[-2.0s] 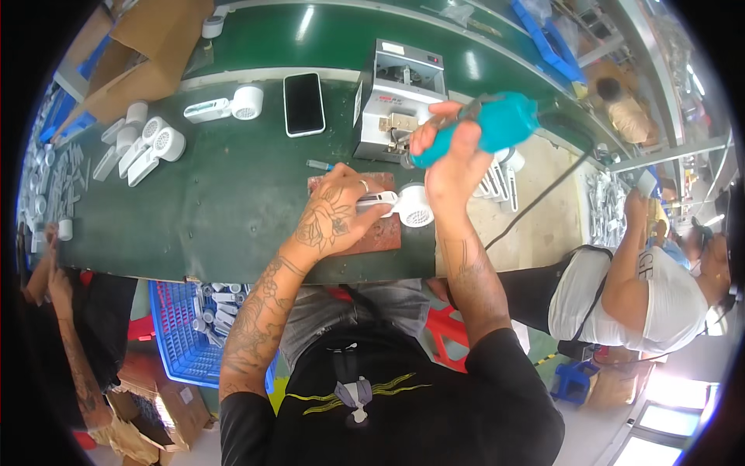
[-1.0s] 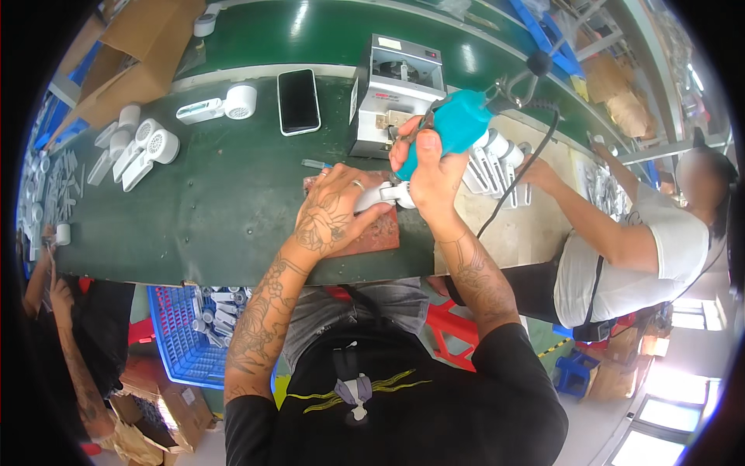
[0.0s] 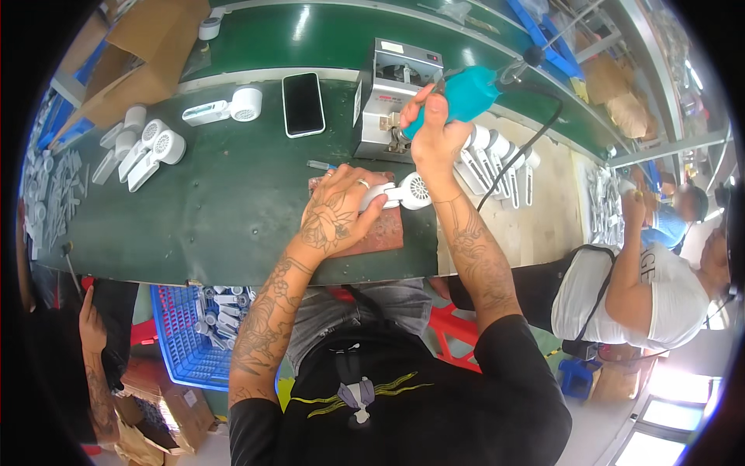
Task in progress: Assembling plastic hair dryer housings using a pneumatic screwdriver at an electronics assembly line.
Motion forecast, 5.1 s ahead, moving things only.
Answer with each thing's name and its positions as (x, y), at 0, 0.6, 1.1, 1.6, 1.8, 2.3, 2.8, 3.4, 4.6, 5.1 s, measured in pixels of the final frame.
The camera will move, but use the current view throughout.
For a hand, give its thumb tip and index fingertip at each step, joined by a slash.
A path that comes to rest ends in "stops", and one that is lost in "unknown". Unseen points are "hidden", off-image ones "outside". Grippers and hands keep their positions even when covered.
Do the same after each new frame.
teal power screwdriver: (456, 99) (466, 151) (456, 161) (509, 259) (508, 265) (496, 257) (506, 270) (493, 240) (463, 131) (453, 134)
white hair dryer housing: (400, 193) (392, 196) (385, 196) (402, 217) (379, 215) (143, 195) stops
white hair dryer housing: (469, 171) (469, 171) (469, 171) (469, 171) (469, 171) (469, 171) (462, 152) (417, 203) (398, 194) (396, 193)
left hand: (383, 200)/(381, 184) (382, 202)/(380, 183) (379, 198)/(376, 177) (378, 231)/(377, 210) (352, 232)/(351, 210) (303, 176)/(301, 147) (465, 187)/(466, 163) (391, 215)/(388, 201) (393, 208)/(387, 180) (393, 206)/(381, 184)
right hand: (435, 93)/(420, 95) (447, 152)/(417, 148) (429, 163)/(412, 162) (517, 275)/(472, 242) (510, 283)/(472, 250) (482, 276)/(457, 241) (491, 288)/(469, 252) (477, 261)/(446, 224) (440, 130)/(417, 130) (430, 137)/(413, 141)

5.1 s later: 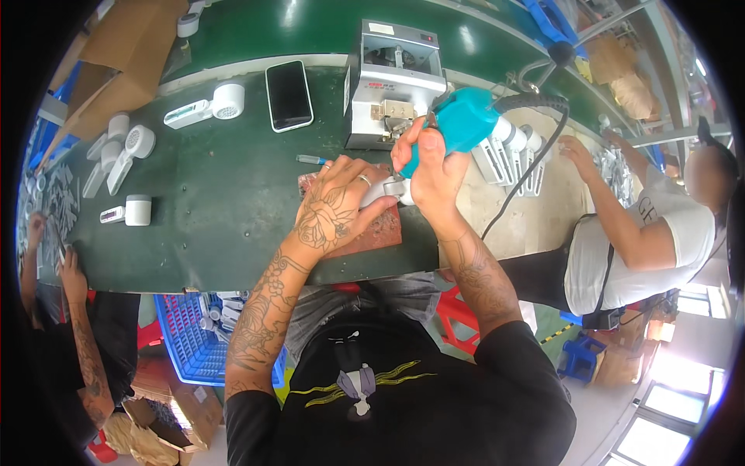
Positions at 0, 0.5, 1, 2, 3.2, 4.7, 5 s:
teal power screwdriver: (454, 126) (456, 84) (480, 141) (547, 250) (491, 247) (456, 153) (459, 156)
white hair dryer housing: (392, 190) (401, 193) (396, 189) (308, 197) (138, 221) (127, 213) (128, 204)
left hand: (390, 203)/(377, 178) (381, 195)/(386, 177) (381, 194)/(384, 171) (266, 223)/(274, 199) (138, 206)/(122, 190) (140, 217)/(129, 203) (138, 247)/(136, 212)
right hand: (428, 131)/(409, 134) (429, 80)/(414, 82) (457, 147)/(423, 140) (556, 279)/(499, 239) (464, 261)/(452, 237) (429, 160)/(451, 140) (425, 161)/(446, 141)

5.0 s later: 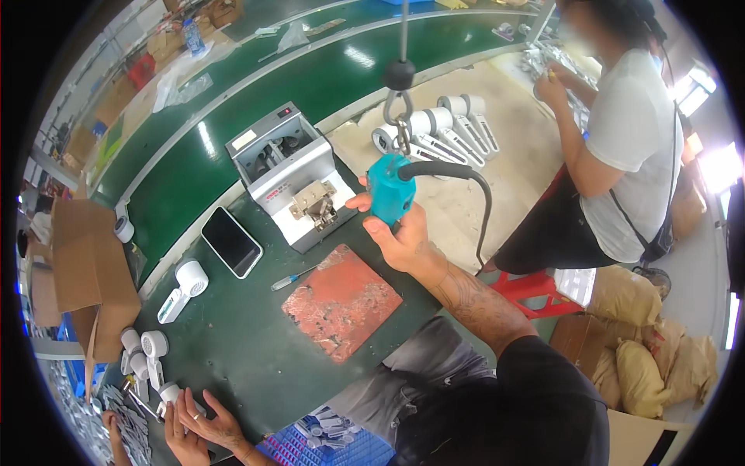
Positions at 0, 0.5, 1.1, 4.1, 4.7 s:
teal power screwdriver: (390, 190) (374, 215) (387, 198) (393, 160) (393, 162)
left hand: (205, 423)/(186, 399) (221, 380)/(211, 377) (207, 286)/(205, 282) (240, 371)/(184, 311) (315, 260)/(285, 225)
right hand: (364, 219)/(368, 187) (351, 246)/(348, 208) (362, 221)/(356, 188) (367, 195)/(360, 182) (373, 195)/(371, 173)

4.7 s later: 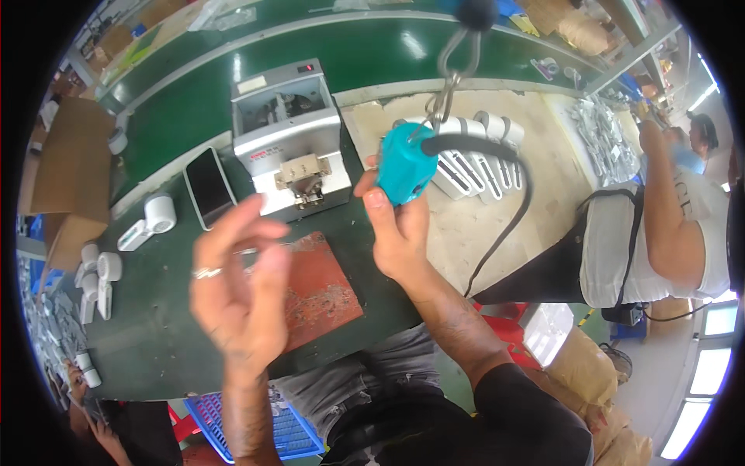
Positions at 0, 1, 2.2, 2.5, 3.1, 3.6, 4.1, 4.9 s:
teal power screwdriver: (406, 163) (494, 256) (358, 150) (355, 179) (344, 175) (329, 109) (380, 210) (404, 219)
white hair dryer housing: (448, 172) (399, 226) (342, 265) (343, 268) (339, 269) stops
left hand: (275, 251)/(253, 200) (371, 248)/(367, 213) (317, 276)/(315, 257) (321, 277)/(318, 260) (319, 276)/(311, 264) (321, 279)/(318, 258) (324, 281)/(317, 260) (325, 289)/(316, 278)
right hand: (370, 193)/(378, 166) (476, 272)/(474, 223) (318, 164)/(308, 166) (311, 212)/(308, 195) (310, 198)/(309, 193) (291, 122)/(291, 130) (340, 242)/(327, 217) (424, 233)/(353, 201)

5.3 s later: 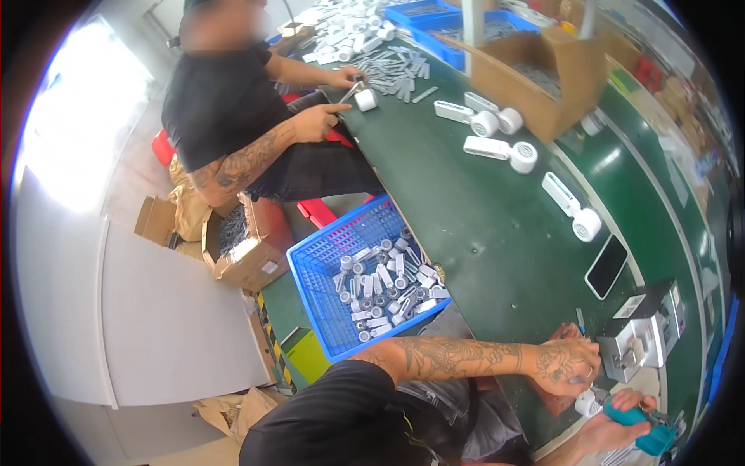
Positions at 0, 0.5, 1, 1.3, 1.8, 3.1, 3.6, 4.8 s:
white hair dryer housing: (588, 402) (589, 398) (585, 399) (585, 399) (585, 399) (585, 384) (585, 394) (588, 393)
left hand: (574, 392)/(577, 386) (583, 385)/(584, 379) (583, 387)/(586, 380) (582, 389)/(586, 382) (586, 390)/(587, 386) (574, 376)/(587, 370) (579, 380)/(590, 381) (573, 385)/(581, 384)
right hand: (649, 429)/(646, 395) (649, 421)/(647, 388) (646, 426)/(644, 390) (644, 437)/(645, 398) (644, 438)/(644, 400) (638, 444)/(643, 394) (634, 430)/(631, 396) (633, 440)/(633, 401)

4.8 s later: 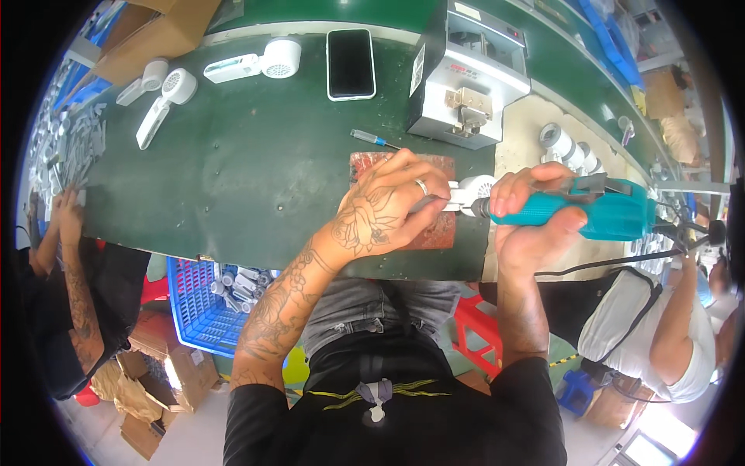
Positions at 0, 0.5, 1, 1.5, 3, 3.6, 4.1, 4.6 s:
teal power screwdriver: (582, 209) (573, 203) (560, 200) (566, 299) (577, 297) (579, 228) (567, 99) (579, 143)
white hair dryer housing: (466, 195) (464, 197) (451, 192) (223, 180) (149, 171) hidden hidden hidden
white hair dryer housing: (556, 142) (556, 142) (556, 142) (556, 142) (549, 149) (480, 193) (465, 186) (466, 186)
left hand: (433, 208)/(442, 199) (435, 204)/(449, 190) (433, 198)/(442, 171) (235, 192)/(233, 164) (545, 186)/(546, 157) (455, 206)/(461, 185) (449, 198)/(452, 168) (453, 200)/(448, 167)
right hand: (586, 231)/(533, 167) (573, 216)/(526, 168) (543, 208)/(513, 178) (575, 329)/(540, 266) (562, 311)/(546, 268) (570, 227)/(549, 195) (557, 86)/(517, 73) (555, 136)/(522, 121)

